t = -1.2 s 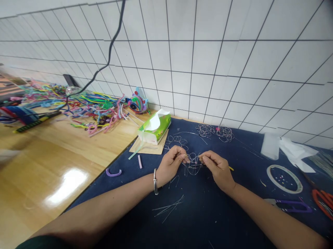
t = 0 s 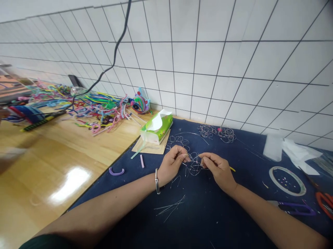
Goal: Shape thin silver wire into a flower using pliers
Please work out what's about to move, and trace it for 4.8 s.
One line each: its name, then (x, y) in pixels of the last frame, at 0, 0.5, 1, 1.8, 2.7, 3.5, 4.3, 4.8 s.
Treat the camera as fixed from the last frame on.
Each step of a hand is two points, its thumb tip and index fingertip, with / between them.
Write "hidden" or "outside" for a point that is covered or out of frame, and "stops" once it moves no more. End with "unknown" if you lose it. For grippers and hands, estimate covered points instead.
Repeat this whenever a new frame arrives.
right hand: (206, 159)/(201, 157) (209, 157)/(203, 155) (203, 162)/(197, 157) (205, 161)/(203, 156) (201, 166)/(196, 160) (200, 165)/(195, 162) (200, 165)/(194, 163) (199, 166)/(193, 164)

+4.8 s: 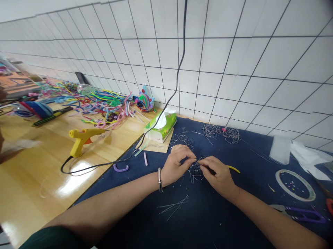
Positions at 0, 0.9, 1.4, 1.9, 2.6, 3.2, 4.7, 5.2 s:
yellow-handled pliers: (233, 168) (233, 168) (233, 168) (233, 168) (233, 168) (219, 171) (211, 171) (212, 171)
right hand: (203, 167)/(197, 164) (204, 167)/(202, 166) (204, 167)/(202, 168) (204, 167)/(201, 167) (203, 166)/(199, 164) (221, 185)/(217, 161) (212, 177)/(213, 168) (214, 177)/(214, 169)

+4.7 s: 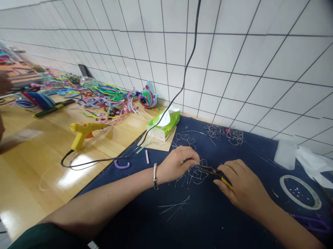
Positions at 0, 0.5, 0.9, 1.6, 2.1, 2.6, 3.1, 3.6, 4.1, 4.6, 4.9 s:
silver wire flower: (197, 172) (197, 173) (198, 172) (197, 175) (197, 176) (199, 179) (197, 189) (197, 194) (197, 182) (189, 179) (183, 173)
yellow-handled pliers: (216, 174) (217, 174) (217, 175) (216, 177) (217, 177) (218, 179) (217, 185) (217, 187) (222, 174) (223, 172) (220, 177)
left hand: (196, 160)/(198, 164) (197, 161)/(199, 164) (197, 161)/(199, 165) (198, 165)/(199, 170) (198, 167)/(199, 171) (199, 168)/(199, 174) (200, 177)/(200, 183) (200, 178)/(201, 185) (198, 169)/(197, 175) (192, 165)/(192, 170) (184, 156)/(186, 159)
right hand: (218, 181)/(219, 170) (219, 180)/(219, 172) (220, 180)/(218, 173) (220, 182)/(220, 178) (221, 183)/(222, 178) (221, 184)/(219, 178) (221, 191)/(218, 185) (222, 191)/(220, 187) (224, 181)/(221, 173) (226, 176)/(227, 172) (223, 182)/(223, 176)

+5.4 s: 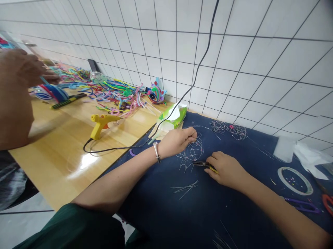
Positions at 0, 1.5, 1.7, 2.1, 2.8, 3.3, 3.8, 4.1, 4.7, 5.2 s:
silver wire flower: (193, 152) (200, 154) (202, 157) (205, 157) (207, 160) (207, 159) (205, 163) (203, 166) (202, 161) (204, 160)
yellow-handled pliers: (207, 165) (225, 155) (226, 155) (225, 156) (225, 158) (225, 157) (226, 156) (226, 157) (227, 156) (229, 152)
left hand: (193, 138)/(193, 141) (198, 144)/(200, 146) (200, 149)/(202, 150) (203, 149)/(207, 150) (204, 156)/(206, 154) (204, 155)/(207, 153) (202, 156)/(206, 158) (199, 157)/(205, 160) (195, 153)/(199, 155) (196, 152)/(199, 154)
right hand: (208, 169)/(209, 165) (232, 160)/(229, 154) (234, 159)/(232, 157) (232, 159)/(233, 160) (230, 160)/(234, 162) (231, 159)/(235, 161) (233, 158)/(236, 160) (232, 159)/(236, 161) (234, 159)/(236, 159) (235, 154)/(239, 157)

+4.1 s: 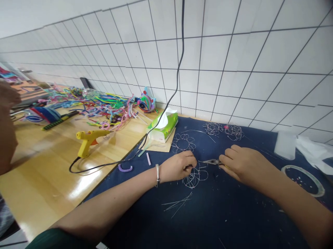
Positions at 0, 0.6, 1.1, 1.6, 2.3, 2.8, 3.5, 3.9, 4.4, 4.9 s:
yellow-handled pliers: (217, 163) (218, 162) (220, 157) (216, 162) (220, 155) (215, 163) stops
left hand: (189, 166)/(196, 169) (183, 162)/(188, 163) (184, 161)/(188, 163) (185, 164)/(189, 166) (184, 163)/(189, 165) (189, 164)/(190, 164) (190, 163)/(194, 164) (186, 163)/(191, 166) (187, 164)/(191, 167) (189, 164)/(192, 168)
right hand: (224, 164)/(229, 166) (225, 165)/(228, 164) (227, 159)/(231, 161) (223, 163)/(226, 165) (226, 158)/(229, 159) (221, 166)/(223, 165) stops

